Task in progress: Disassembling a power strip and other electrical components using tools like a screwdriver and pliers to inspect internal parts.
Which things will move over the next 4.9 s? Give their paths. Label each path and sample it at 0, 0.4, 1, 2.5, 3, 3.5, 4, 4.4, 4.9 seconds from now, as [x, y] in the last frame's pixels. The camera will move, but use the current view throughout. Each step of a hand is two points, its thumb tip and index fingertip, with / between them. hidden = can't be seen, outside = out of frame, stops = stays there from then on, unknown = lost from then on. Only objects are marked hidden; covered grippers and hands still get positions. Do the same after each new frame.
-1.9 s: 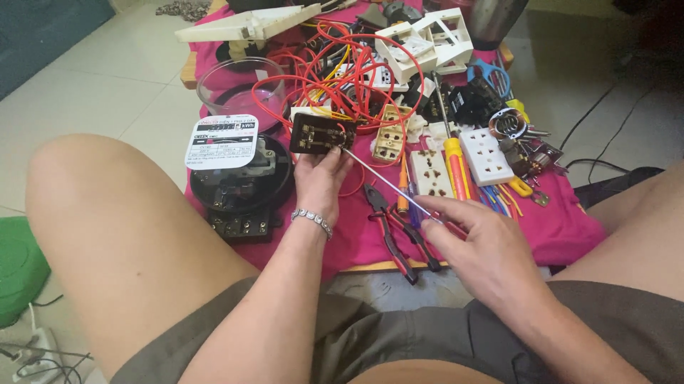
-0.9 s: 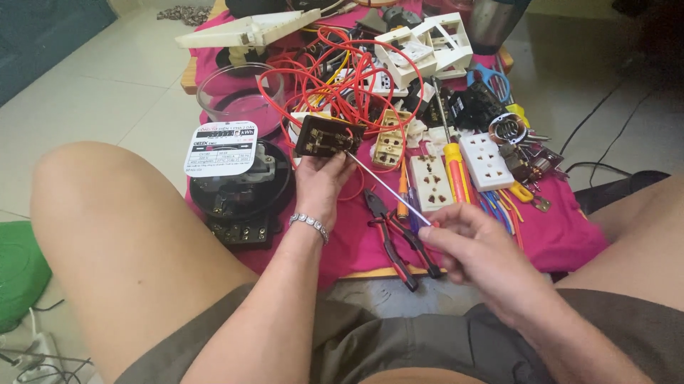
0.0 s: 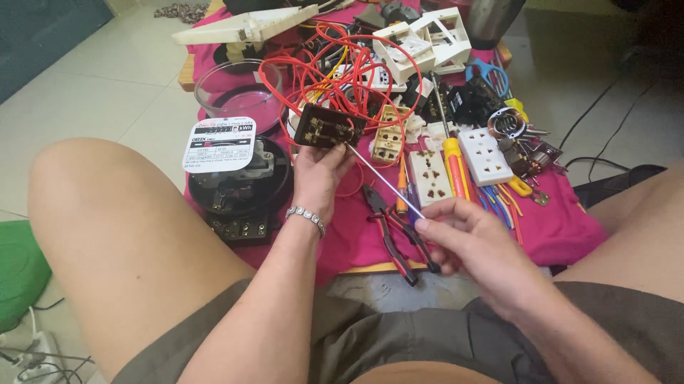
black power strip base: [328, 128] [329, 125] [329, 121] [336, 117] [338, 117] [336, 119] [334, 123] [341, 122] [357, 134]
long screwdriver with red handle: [413, 207] [413, 208] [413, 209] [409, 206] [422, 206] [423, 214] [446, 141] [439, 143] hidden
left hand: [339, 149]/[335, 137] [340, 147]/[337, 134] [341, 146]/[339, 133] [345, 145]/[344, 131] [346, 145]/[346, 131] [345, 144]/[346, 140] [350, 129]/[342, 133] [349, 128]/[348, 138] [373, 138]/[367, 144]
right hand: [424, 228]/[420, 221] [441, 211]/[426, 214] [424, 230]/[413, 212] [425, 222]/[402, 203] [443, 207]/[440, 226] [438, 210]/[412, 215] [443, 163]/[449, 139] [431, 171]/[438, 142] [397, 132]/[407, 121]

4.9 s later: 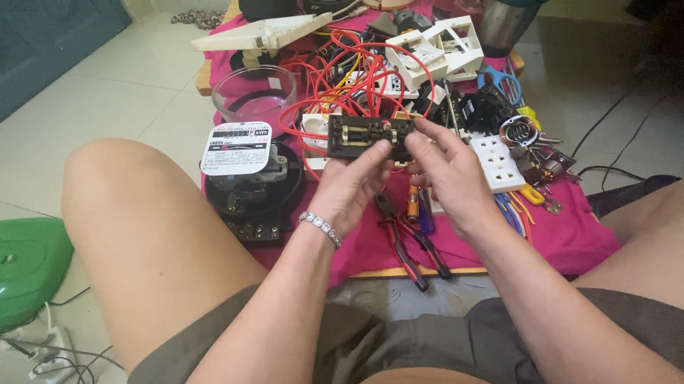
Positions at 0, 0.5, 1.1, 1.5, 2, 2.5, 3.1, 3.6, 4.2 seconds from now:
black power strip base: [371, 138] [379, 139] [401, 142] [438, 164] [397, 168] [405, 185] [428, 154] [336, 123] [353, 170]
left hand: [388, 142]/[381, 148] [403, 154]/[391, 157] [416, 171]/[396, 168] [383, 131]/[383, 135] [398, 162]/[393, 164] [411, 172]/[406, 178] [375, 132]/[373, 141] [339, 111]/[327, 95] [343, 148]/[340, 149]
right hand: [412, 137]/[421, 126] [411, 150]/[421, 130] [441, 135]/[439, 123] [460, 129]/[458, 111] [466, 140]/[464, 131] [408, 155]/[406, 137] [452, 135]/[449, 146] [410, 148]/[415, 148] [446, 178]/[449, 154]

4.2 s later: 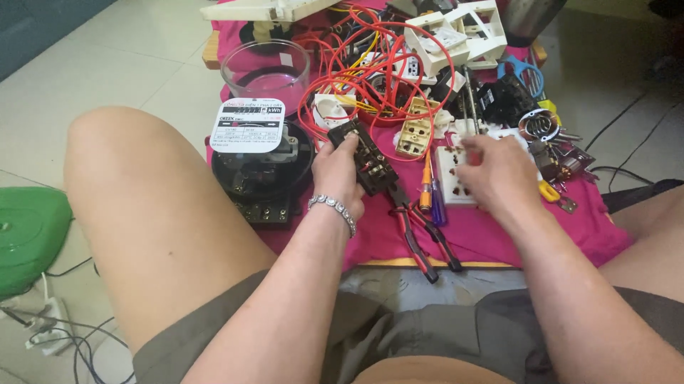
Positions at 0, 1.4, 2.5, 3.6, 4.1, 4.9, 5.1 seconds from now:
black power strip base: [362, 157] [391, 141] [391, 141] [379, 126] [385, 127] stops
cream power strip cover: [457, 176] [449, 168] [414, 123] [385, 114] [391, 117] stops
left hand: [354, 134]/[350, 135] [377, 116]/[378, 115] [385, 105]/[391, 104] [365, 97]/[366, 101] [393, 105]/[375, 97] [399, 115]/[382, 97] [399, 115]/[381, 97]
right hand: [459, 170]/[462, 146] [441, 187]/[463, 168] [410, 146]/[433, 96] [416, 138]/[411, 136] [407, 145]/[407, 139] [409, 143]/[407, 130] [410, 142]/[405, 132]

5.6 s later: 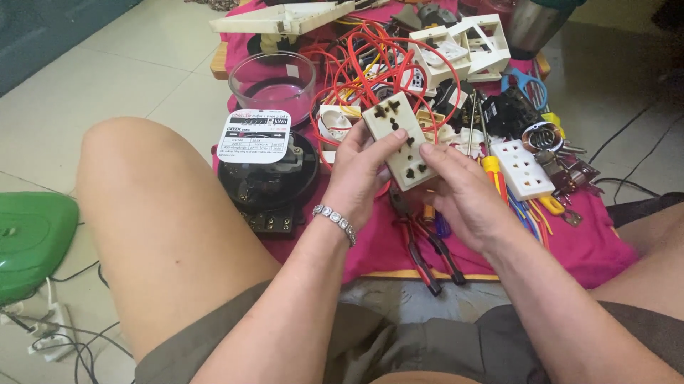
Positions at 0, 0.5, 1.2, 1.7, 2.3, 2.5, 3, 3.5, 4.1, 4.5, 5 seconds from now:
black power strip base: [394, 147] [395, 148] [392, 145] [344, 150] [348, 152] [355, 156] [362, 150] [372, 150] [377, 150] [351, 143] [318, 135]
cream power strip cover: [400, 141] [401, 143] [397, 139] [352, 144] [354, 146] [362, 150] [369, 145] [381, 144] [386, 143] [358, 137] [325, 128]
red bowl of screws: hidden hidden hidden hidden hidden hidden [415, 130] [428, 123] [433, 125] [418, 143] [411, 172]
roll of black electrical tape: hidden hidden hidden hidden hidden hidden hidden [427, 105] [434, 107] [423, 125] [408, 153]
yellowed beige socket shell: hidden hidden [424, 135] [424, 135] [424, 135] [424, 135] [424, 135] [494, 135] [429, 129] stops
tangled red wire: [383, 73] [383, 73] [383, 73] [382, 80] [380, 81] [381, 77] [408, 80] [442, 74] [439, 75] [413, 80] [381, 83]
left hand: [408, 132]/[388, 115] [408, 134]/[390, 117] [409, 136]/[380, 119] [353, 139]/[341, 139] [368, 139]/[339, 141] [379, 144]/[352, 143] [383, 140]/[352, 138] [397, 139]/[365, 137] [401, 140]/[372, 137] [370, 131]/[340, 129] [336, 117]/[301, 119]
right hand: [426, 144]/[414, 149] [424, 143]/[414, 151] [429, 136]/[424, 141] [495, 173]/[498, 175] [472, 178]/[469, 172] [445, 170]/[445, 162] [411, 159]/[401, 151] [430, 158]/[455, 131] [438, 153]/[440, 147] [436, 168]/[432, 160] [441, 197]/[435, 186]

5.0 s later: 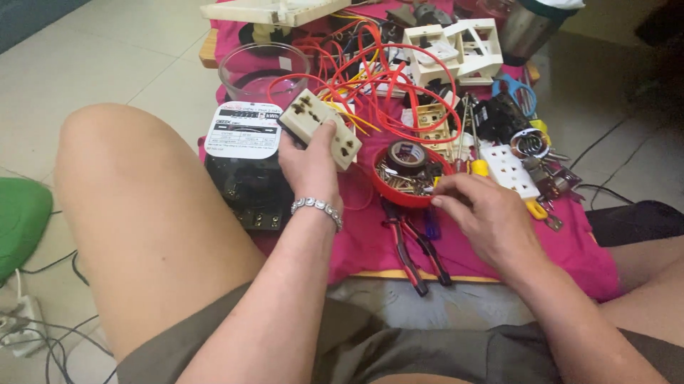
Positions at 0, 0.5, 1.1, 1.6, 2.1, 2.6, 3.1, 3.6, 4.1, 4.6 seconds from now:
black power strip base: [314, 137] [314, 143] [324, 146] [328, 147] [330, 151] [341, 157] stops
cream power strip cover: [321, 129] [321, 135] [330, 139] [335, 141] [337, 145] [347, 151] stops
red bowl of screws: [410, 176] [425, 202] [391, 178] [417, 179] [418, 177] [419, 184] stops
roll of black electrical tape: [407, 156] [419, 183] [388, 161] [411, 163] [411, 162] [409, 166] [479, 146] [474, 151] stops
tangled red wire: [379, 83] [366, 92] [371, 80] stops
left hand: [333, 118]/[296, 119] [327, 133]/[310, 130] [341, 130]/[311, 132] [344, 134]/[317, 136] [349, 136]/[320, 138] [361, 146]/[332, 145] [356, 149]/[337, 146] [363, 144]/[331, 143] stops
right hand: [440, 202]/[435, 190] [452, 230]/[450, 220] [416, 202]/[413, 198] [455, 197]/[447, 188] [423, 208]/[428, 206] [417, 190]/[416, 174] [476, 164]/[482, 155] [446, 180]/[417, 178] [436, 185]/[402, 184] [444, 187]/[413, 185]

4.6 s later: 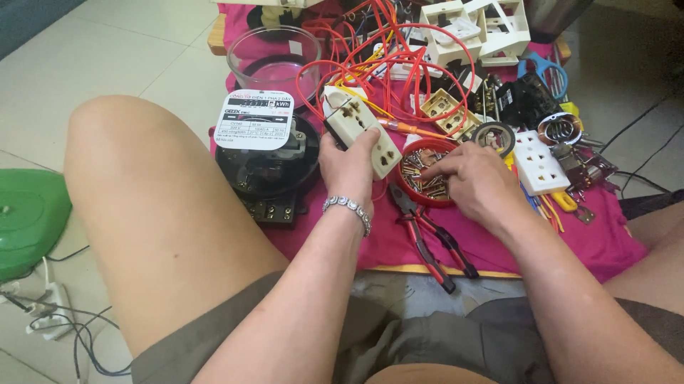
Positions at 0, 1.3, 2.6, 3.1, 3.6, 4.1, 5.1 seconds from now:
right hand: [458, 177]/[426, 175] [466, 169]/[436, 161] [480, 163]/[448, 156] [493, 162]/[461, 165] [469, 166]/[445, 171] [443, 173]/[426, 176] [419, 184]/[418, 183]

